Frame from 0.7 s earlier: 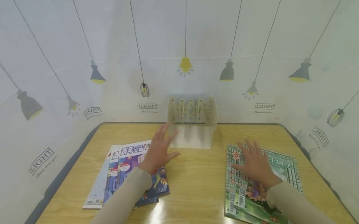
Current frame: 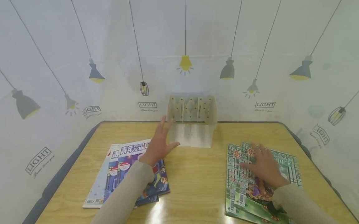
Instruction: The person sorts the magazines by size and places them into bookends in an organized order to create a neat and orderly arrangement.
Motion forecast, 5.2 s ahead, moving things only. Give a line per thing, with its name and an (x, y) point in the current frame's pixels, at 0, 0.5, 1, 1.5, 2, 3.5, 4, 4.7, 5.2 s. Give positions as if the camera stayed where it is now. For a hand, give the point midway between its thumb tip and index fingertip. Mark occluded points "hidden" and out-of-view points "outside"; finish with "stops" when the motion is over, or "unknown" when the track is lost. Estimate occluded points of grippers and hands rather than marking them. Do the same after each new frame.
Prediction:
pair of green illustrated magazines: (270, 182) (270, 182) (270, 182) (270, 182) (270, 182) (271, 181) (268, 171) (257, 162) (248, 155)
left hand: (177, 130) (175, 127) (173, 125) (174, 123) (174, 121) (172, 115) stops
right hand: (243, 151) (249, 152) (264, 154) (271, 157) (278, 158) (283, 151) (281, 143) (275, 136) (269, 134)

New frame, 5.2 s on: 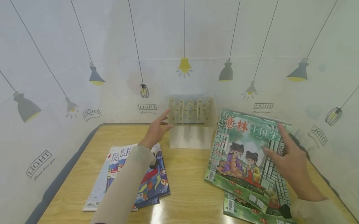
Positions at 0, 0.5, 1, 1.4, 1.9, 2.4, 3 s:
pair of green illustrated magazines: (247, 156) (238, 147) (233, 141) (230, 137) (231, 136) (225, 134) (226, 135)
right hand: (267, 135) (257, 134) (249, 131) (244, 128) (243, 128) (237, 127) (242, 131)

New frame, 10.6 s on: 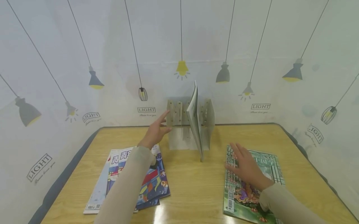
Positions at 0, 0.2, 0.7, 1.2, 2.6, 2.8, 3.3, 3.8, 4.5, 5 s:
right hand: (226, 152) (226, 154) (230, 157) (234, 157) (250, 159) (251, 160) (260, 160) (264, 161) stops

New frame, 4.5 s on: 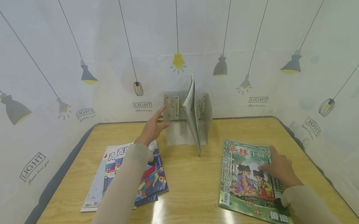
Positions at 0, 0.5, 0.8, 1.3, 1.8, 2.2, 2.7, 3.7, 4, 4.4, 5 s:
pair of green illustrated magazines: (252, 177) (250, 177) (250, 177) (249, 177) (250, 177) (249, 177) (248, 176) (246, 171) (245, 169) (243, 163) (240, 157)
right hand: (262, 155) (262, 154) (262, 154) (261, 154) (261, 153) (262, 153) (260, 151) (259, 144) (260, 143) (260, 138) (259, 135)

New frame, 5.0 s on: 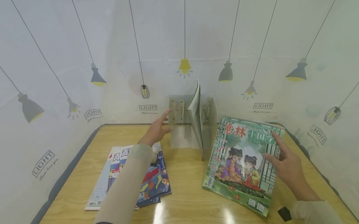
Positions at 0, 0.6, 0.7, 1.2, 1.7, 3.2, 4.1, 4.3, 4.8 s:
pair of green illustrated magazines: (245, 162) (245, 154) (246, 154) (246, 150) (245, 148) (234, 139) (229, 137) (228, 137) (224, 136)
right hand: (264, 141) (266, 139) (266, 140) (266, 140) (263, 140) (246, 137) (238, 139) (239, 142) (234, 141)

